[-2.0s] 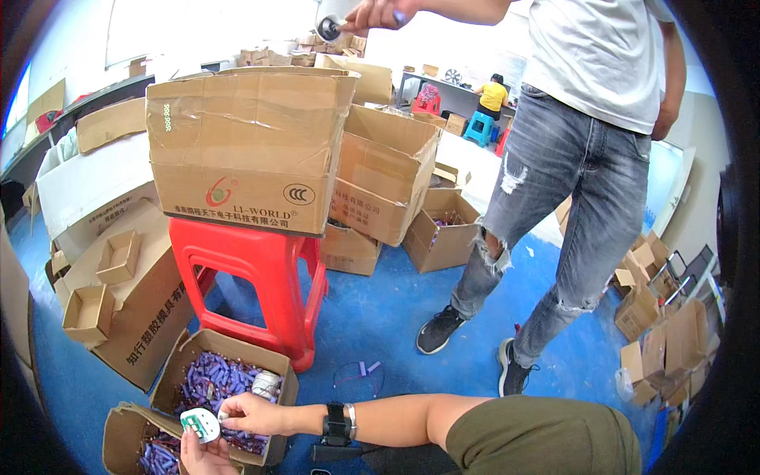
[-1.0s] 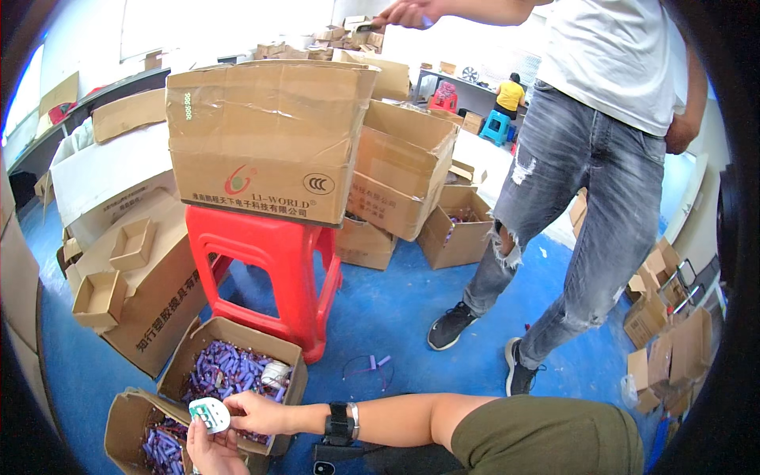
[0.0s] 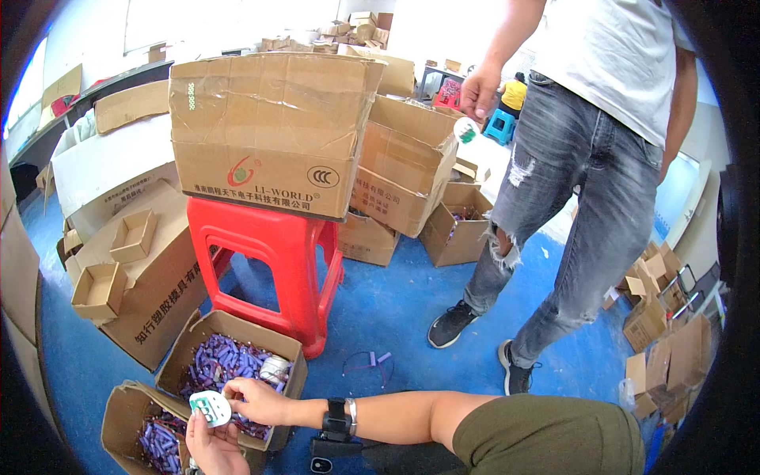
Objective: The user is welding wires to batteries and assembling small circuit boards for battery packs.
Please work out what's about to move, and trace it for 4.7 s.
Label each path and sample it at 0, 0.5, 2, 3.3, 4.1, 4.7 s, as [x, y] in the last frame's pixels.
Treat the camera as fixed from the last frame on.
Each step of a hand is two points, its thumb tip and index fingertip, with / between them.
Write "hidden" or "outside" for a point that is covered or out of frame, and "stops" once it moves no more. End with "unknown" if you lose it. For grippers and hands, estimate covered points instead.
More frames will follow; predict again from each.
white round plate with green circuit board: [210, 407] [207, 404] [189, 421] [225, 402] [167, 414] outside
left hand: [194, 412]/[202, 401] [193, 409]/[197, 402] [173, 429]/[177, 419] [208, 405]/[216, 401] [155, 418]/[159, 414] outside
right hand: [227, 405]/[227, 401] [243, 375]/[239, 364] outside outside outside outside

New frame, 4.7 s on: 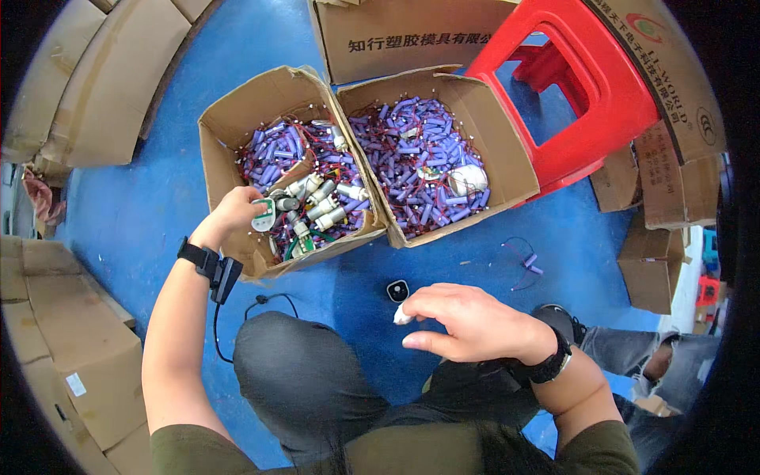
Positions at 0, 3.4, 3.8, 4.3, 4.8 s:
white round plate with green circuit board: [264, 214] [298, 241] stops
left hand: [265, 206]/[263, 205] [144, 224]/[129, 182] [283, 245]/[298, 236] [261, 234]/[257, 228] [269, 240]/[264, 239]
right hand: [412, 349]/[408, 325] [418, 307]/[422, 290] [424, 327]/[422, 308] [429, 340]/[429, 320] [439, 338]/[434, 314]

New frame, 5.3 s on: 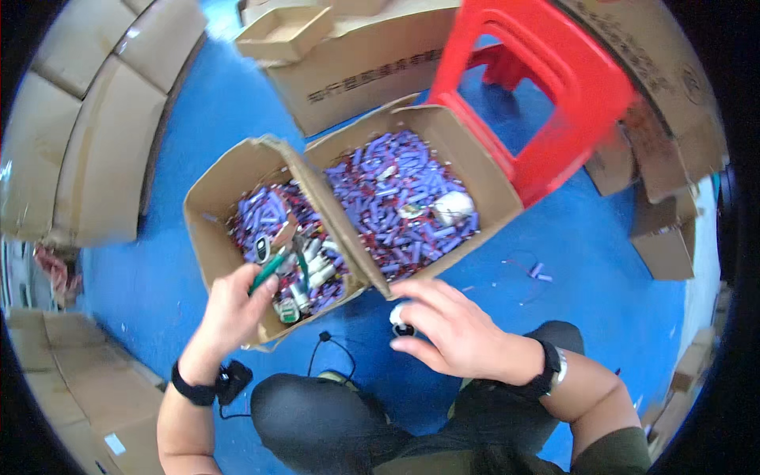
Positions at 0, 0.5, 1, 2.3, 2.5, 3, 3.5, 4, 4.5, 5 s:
green-handled wire cutters: [283, 256] [466, 251] [555, 272] [502, 275] [491, 281] [510, 290] [504, 297] [503, 298] [503, 300] [511, 317]
pair of purple batteries: [539, 273] [539, 273] [539, 273] [495, 286] [483, 287] [478, 284] [476, 290] [478, 291] [482, 292] [485, 300]
left hand: [274, 283]/[265, 286] [478, 346]/[475, 297] [490, 347]/[494, 320] [497, 302]/[494, 288] [503, 292]/[499, 282] [499, 287]/[496, 276] [495, 294]/[493, 282] [495, 295]/[496, 283] [494, 291]/[498, 279] [498, 303]/[502, 292]
right hand: [399, 348]/[404, 319] [485, 305]/[465, 274] [556, 281]/[561, 280] [502, 296]/[499, 284] [496, 297]/[495, 287] [517, 306]/[528, 294] [517, 308]/[529, 297] [515, 311]/[526, 301] [517, 312]/[527, 304] [531, 326]/[521, 335]

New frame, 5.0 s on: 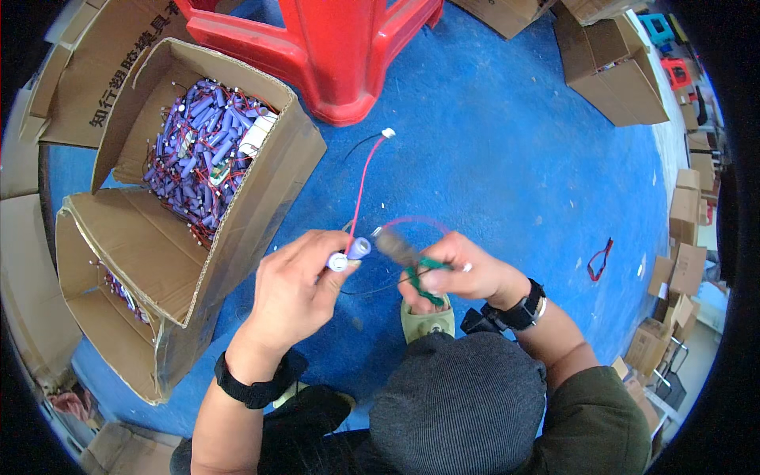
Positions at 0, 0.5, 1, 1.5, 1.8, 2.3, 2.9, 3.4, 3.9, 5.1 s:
green-handled wire cutters: [410, 260] [520, 175] [383, 249] [382, 248] [382, 231] [468, 209] [369, 224] [382, 231] [392, 224] [399, 239]
pair of purple batteries: [348, 254] [330, 229] [341, 241] [346, 245] [340, 259] [326, 242] [308, 232] [314, 251] [325, 247] [324, 253]
left hand: [350, 265]/[348, 246] [337, 239]/[325, 223] [339, 248]/[332, 230] [346, 257]/[341, 239] [349, 250]/[353, 263] [329, 240]/[339, 224] [301, 228]/[310, 221] [321, 241]/[327, 232] [352, 252]/[343, 224] [338, 256]/[341, 232]
right hand: [424, 288]/[425, 295] [497, 186]/[517, 191] [392, 288]/[419, 266] [402, 278]/[421, 258] [410, 248]/[417, 241] [443, 230]/[466, 229] [374, 256]/[395, 241] [406, 240]/[417, 235] [398, 246]/[419, 234] [398, 267]/[425, 255]

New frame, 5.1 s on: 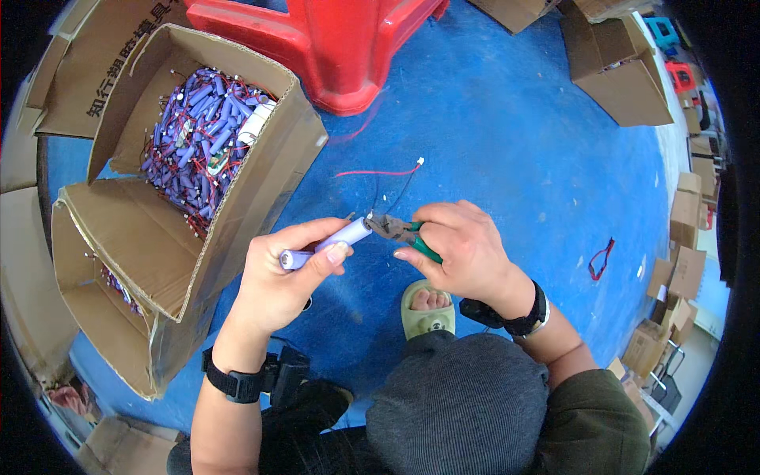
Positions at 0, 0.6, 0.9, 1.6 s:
green-handled wire cutters: [404, 233] [428, 201] [386, 250] [370, 252]
pair of purple batteries: [325, 246] [309, 234] [300, 222] [309, 231]
left hand: [340, 249]/[344, 224] [308, 222]/[328, 217] [291, 209]/[312, 202] [284, 210]/[314, 207]
right hand: [402, 262]/[431, 249] [418, 229]/[433, 230] [390, 288]/[410, 271] [372, 277]/[400, 264]

